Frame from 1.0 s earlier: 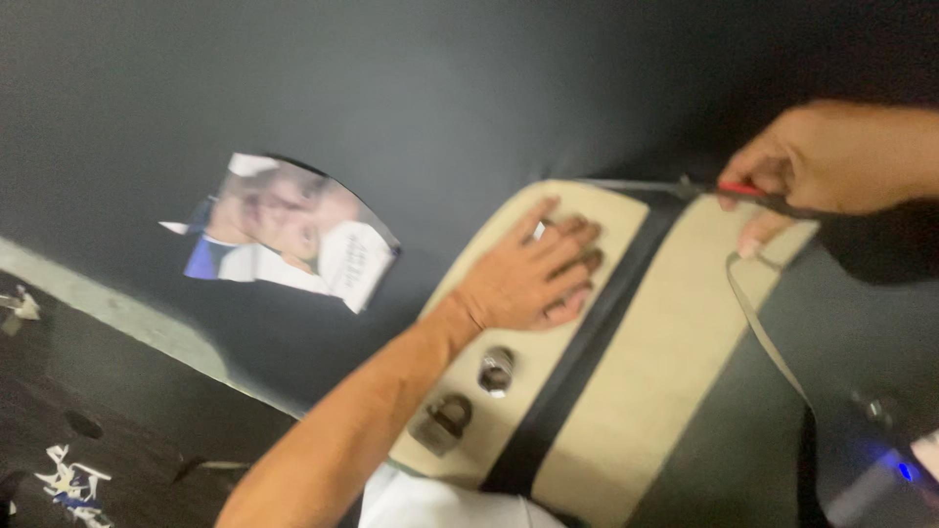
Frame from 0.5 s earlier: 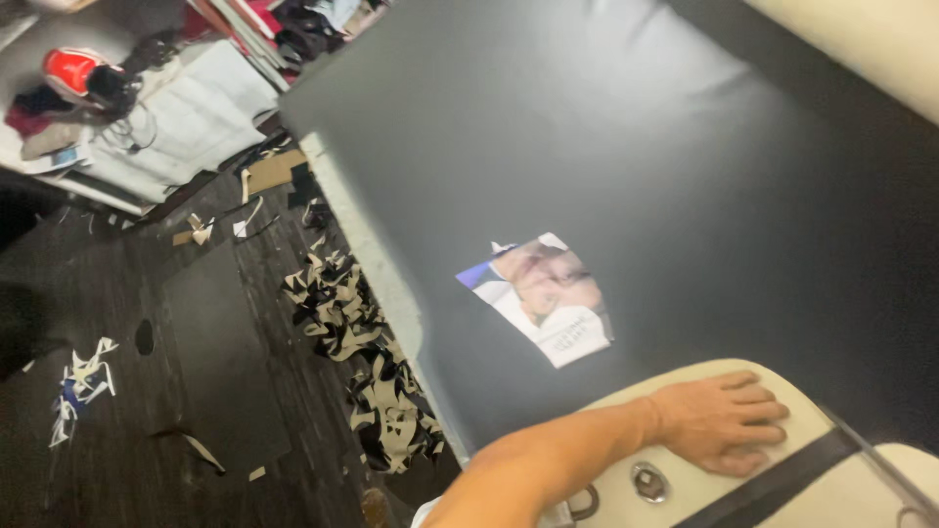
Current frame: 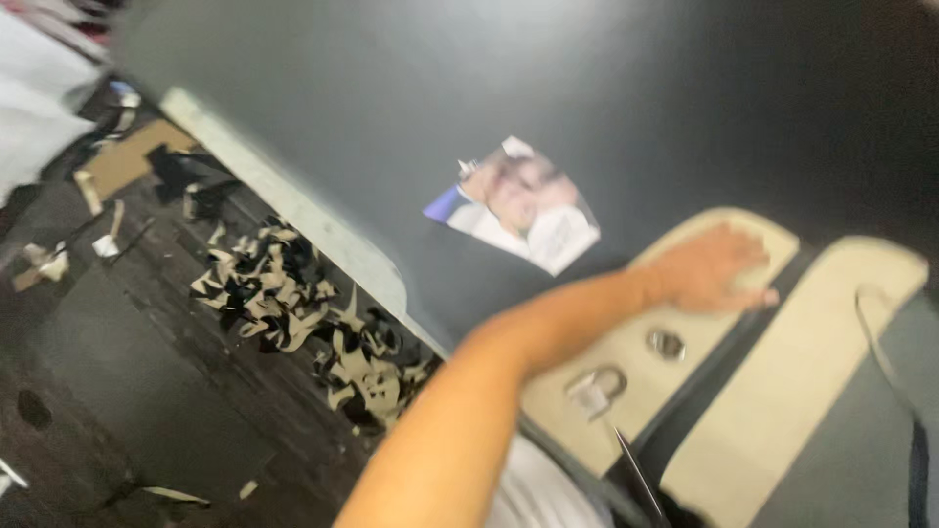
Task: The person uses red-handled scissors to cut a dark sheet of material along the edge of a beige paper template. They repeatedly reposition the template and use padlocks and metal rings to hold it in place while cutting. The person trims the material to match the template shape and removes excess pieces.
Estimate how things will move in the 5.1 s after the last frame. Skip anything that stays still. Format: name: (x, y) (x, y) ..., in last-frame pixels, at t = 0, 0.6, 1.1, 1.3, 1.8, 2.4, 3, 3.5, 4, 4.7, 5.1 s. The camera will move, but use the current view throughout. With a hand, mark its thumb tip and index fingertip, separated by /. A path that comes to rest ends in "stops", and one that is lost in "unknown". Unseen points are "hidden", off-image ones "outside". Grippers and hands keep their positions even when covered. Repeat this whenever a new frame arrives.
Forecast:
red-handled scissors: (695, 377) (498, 502) (496, 469) (497, 464) (498, 451) (528, 407) (548, 388) (575, 359) (610, 313) (657, 248) (679, 237)
left hand: (758, 301)/(752, 267) (545, 367)/(575, 366) (524, 377)/(581, 370) (524, 377)/(581, 368) (516, 377)/(581, 367) (512, 376)/(593, 325) (514, 375)/(585, 311) (516, 369)/(588, 315) (524, 363)/(583, 311) (535, 340)/(586, 291) (523, 338)/(578, 296)

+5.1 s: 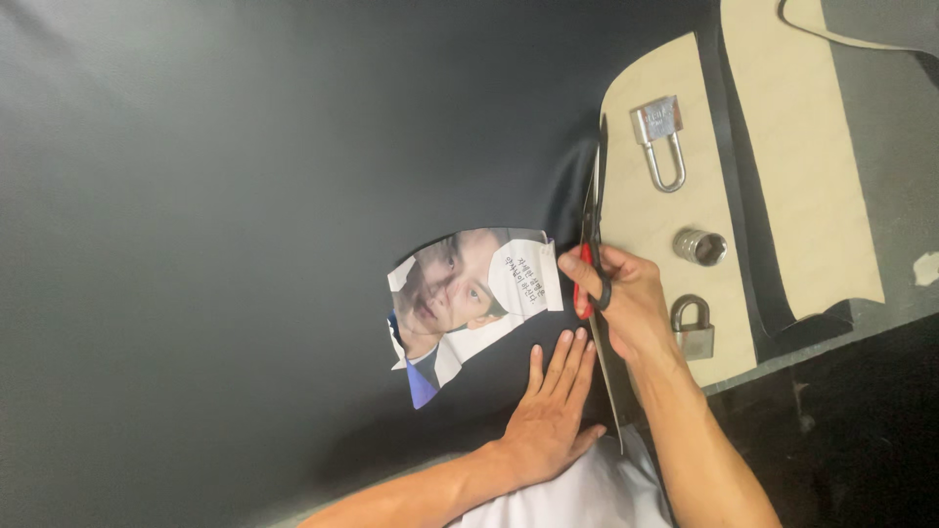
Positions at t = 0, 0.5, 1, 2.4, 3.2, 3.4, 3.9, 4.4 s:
red-handled scissors: (593, 220) (593, 195) (571, 168) (603, 264) (901, 255) outside outside outside
thin black and beige scrap strip: (910, 51) (910, 51) (910, 51) (910, 51) (910, 51) (910, 51) outside outside
left hand: (601, 432)/(586, 346) (598, 433)/(589, 351) (591, 429)/(588, 352) (588, 411)/(578, 342) (855, 314)/(867, 278) (856, 133)/(837, 96) (890, 19)/(875, 31) outside
right hand: (563, 262)/(566, 263) (562, 227)/(562, 239) (541, 190)/(538, 214) (576, 326)/(582, 313) (867, 320)/(861, 306) outside outside outside

